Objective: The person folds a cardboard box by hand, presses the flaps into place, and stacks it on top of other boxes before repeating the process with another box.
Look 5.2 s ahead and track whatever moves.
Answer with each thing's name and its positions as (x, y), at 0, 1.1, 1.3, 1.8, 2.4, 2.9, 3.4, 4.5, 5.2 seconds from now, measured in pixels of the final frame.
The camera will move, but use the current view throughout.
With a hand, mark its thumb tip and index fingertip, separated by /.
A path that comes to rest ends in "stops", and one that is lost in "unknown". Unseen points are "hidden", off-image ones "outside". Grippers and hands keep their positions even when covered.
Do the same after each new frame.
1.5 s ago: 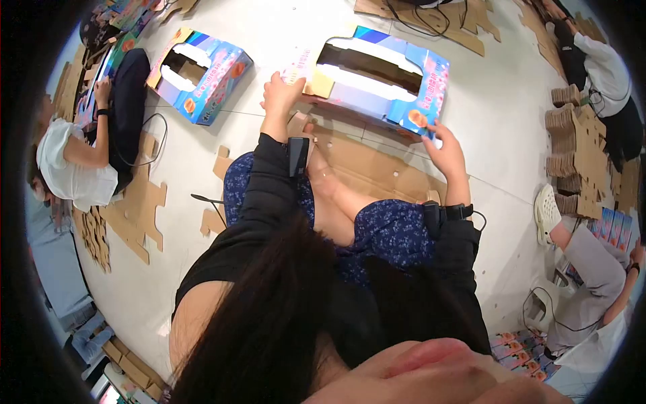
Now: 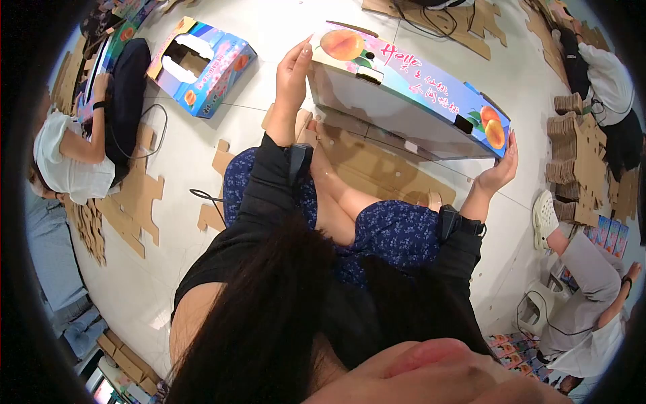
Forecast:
colorful peach-print cardboard box: (406, 93) (410, 104) (412, 108) (408, 107) (408, 88) (389, 90) (322, 89) (197, 59) (200, 65)
left hand: (309, 48)/(314, 38) (314, 50)/(327, 59) (324, 62)/(326, 63) (349, 98)/(327, 89) (341, 66)/(326, 69) (298, 49)/(285, 49) (202, 68)/(175, 76) (199, 75)/(202, 74) (345, 115)/(337, 104)
right hand: (512, 145)/(512, 131) (503, 140)/(490, 135) (481, 136)/(483, 136) (455, 151)/(485, 152) (474, 131)/(466, 135) (466, 142)/(442, 132) (404, 164)/(385, 146) (356, 161)/(354, 158) (430, 171)/(441, 162)

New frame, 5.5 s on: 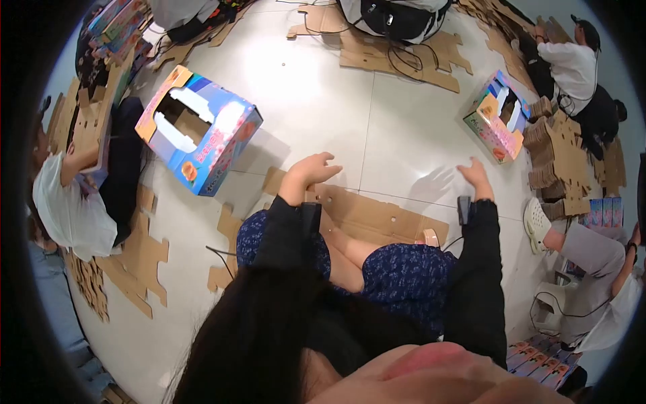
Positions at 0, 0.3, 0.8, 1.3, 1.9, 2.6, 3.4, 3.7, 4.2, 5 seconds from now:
colorful peach-print cardboard box: (498, 116) (498, 116) (499, 111) (499, 114) (479, 146) (455, 148) (443, 137) (415, 148) (402, 149) (394, 143)
left hand: (339, 168)/(329, 157) (340, 166)/(328, 155) (350, 169)/(339, 158) (350, 173)/(342, 163) (349, 169)/(338, 155) (342, 167)/(335, 156) (345, 166)/(339, 154) (346, 163)/(338, 149) (345, 166)/(335, 151) (340, 162)/(325, 158)
right hand: (457, 166)/(471, 157) (488, 134)/(501, 129) (480, 116)/(494, 115) (477, 133)/(497, 115) (444, 179)/(469, 157) (443, 186)/(463, 172) (436, 171)/(452, 161) (421, 191)/(417, 184) (460, 171)/(476, 166) (428, 177)/(460, 169)

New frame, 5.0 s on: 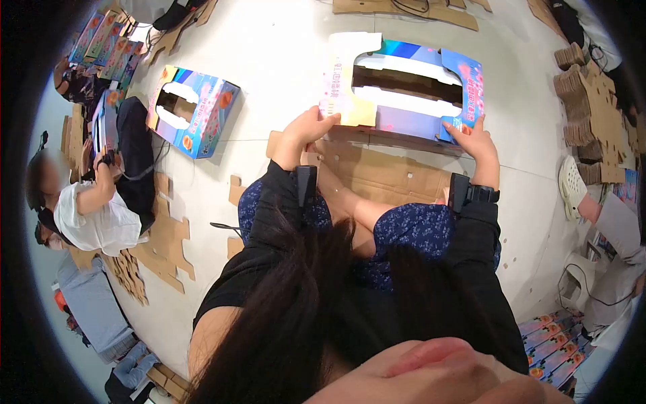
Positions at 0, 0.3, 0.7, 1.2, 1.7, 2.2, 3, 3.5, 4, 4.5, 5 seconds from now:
colorful peach-print cardboard box: (404, 89) (398, 89) (400, 88) (399, 84) (400, 83) (401, 81) (419, 104) (429, 101) (429, 97) (427, 99) (419, 100)
left hand: (338, 117)/(323, 114) (340, 109)/(324, 101) (349, 112)/(322, 96) (348, 112)/(314, 94) (342, 105)/(330, 96) (346, 109)/(313, 94) (363, 128)/(328, 98) (418, 84)/(395, 39) (433, 68)/(405, 31) (426, 45)/(393, 23) (316, 116)/(300, 96)
right hand: (445, 127)/(484, 117) (435, 127)/(472, 107) (435, 126)/(470, 106) (430, 124)/(470, 102) (433, 123)/(470, 103) (427, 124)/(471, 102) (468, 131)/(481, 127) (463, 121)/(476, 114) (458, 123)/(476, 118) (456, 126)/(472, 117) (451, 127)/(473, 109)

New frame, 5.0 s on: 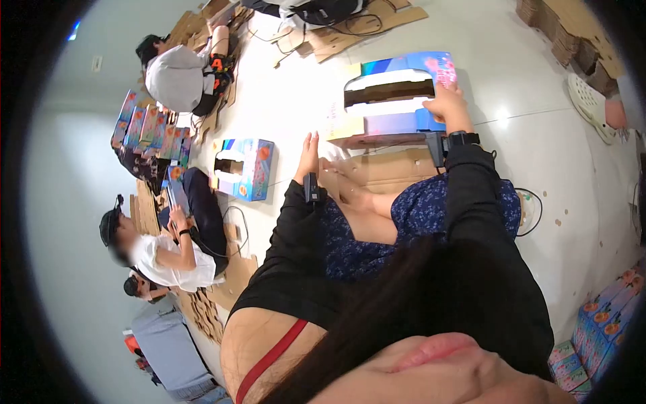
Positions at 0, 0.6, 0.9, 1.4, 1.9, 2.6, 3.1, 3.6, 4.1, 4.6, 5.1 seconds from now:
colorful peach-print cardboard box: (390, 97) (385, 100) (378, 101) (374, 100) (351, 97) (350, 100) (344, 95) (350, 101) (353, 109) (358, 101) (373, 109)
left hand: (321, 141)/(310, 132) (342, 135)/(329, 136) (344, 130)/(329, 131) (339, 124)/(322, 127) (280, 116)/(297, 107) (259, 127)/(289, 108) (260, 127)/(286, 112) (261, 126)/(287, 112) (263, 126)/(288, 116) (265, 115)/(289, 103) (283, 115)/(300, 111)
right hand: (425, 104)/(440, 81) (443, 128)/(461, 100) (435, 133)/(466, 99) (428, 100)/(470, 91) (448, 58)/(446, 65) (440, 59)/(440, 54) (449, 60)/(445, 60) (440, 61)/(447, 69) (438, 62)/(446, 72) (449, 62)/(452, 73) (458, 71)/(440, 84)

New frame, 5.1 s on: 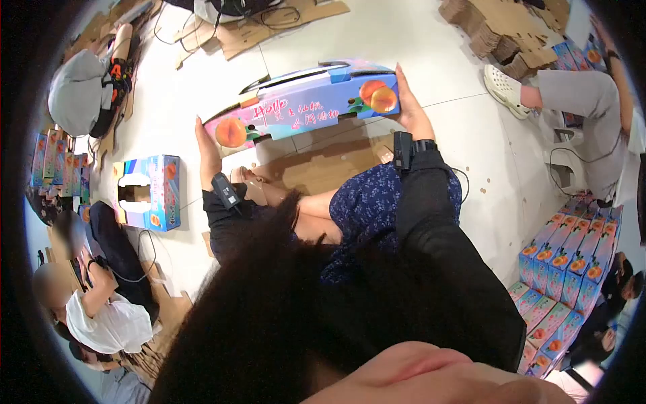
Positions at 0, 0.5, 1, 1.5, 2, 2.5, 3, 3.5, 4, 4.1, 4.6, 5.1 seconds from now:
colorful peach-print cardboard box: (303, 105) (297, 113) (265, 109) (226, 163) (202, 192) (154, 154) (123, 166) (130, 171) stops
left hand: (196, 121)/(212, 115) (203, 146)/(230, 137) (180, 260)/(159, 213) (158, 269)/(154, 238) (148, 277)/(146, 260) (202, 259)/(198, 260) (215, 253)/(195, 259) (216, 247)/(196, 254) (215, 252)/(208, 258) (204, 259)/(215, 256) (265, 298)/(290, 287) (270, 287)/(263, 307)
right hand: (398, 66)/(372, 77) (391, 108)/(382, 107) (409, 121)/(384, 103) (342, 130)/(307, 148) (244, 149)/(248, 155) (178, 160)/(175, 168) (121, 195)/(129, 188) (190, 188)/(198, 183) (437, 195)/(446, 177) (463, 198)/(473, 185) (456, 196)/(460, 188) (462, 197)/(466, 191)

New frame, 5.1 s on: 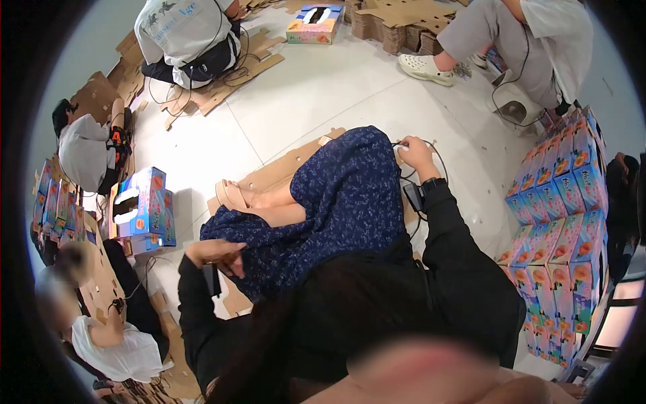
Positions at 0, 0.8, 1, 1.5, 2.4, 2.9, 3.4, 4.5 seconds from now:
colorful peach-print cardboard box: (138, 205) (138, 205) (138, 205) (138, 205) (138, 205) (138, 205) (138, 205) (213, 124)
left hand: (242, 244)/(240, 269) (211, 199)/(211, 199) (269, 178)/(266, 175) (292, 177)/(291, 180) (287, 178)/(286, 181) (285, 196)/(279, 194) (272, 190)/(269, 191) (266, 187)/(269, 186)
right hand: (399, 150)/(402, 145) (349, 121)/(350, 116) (327, 136)/(333, 134) (322, 139)/(326, 137) (321, 141)/(327, 138) (326, 144)/(332, 140) (217, 162)/(226, 157) (237, 102)/(246, 102)

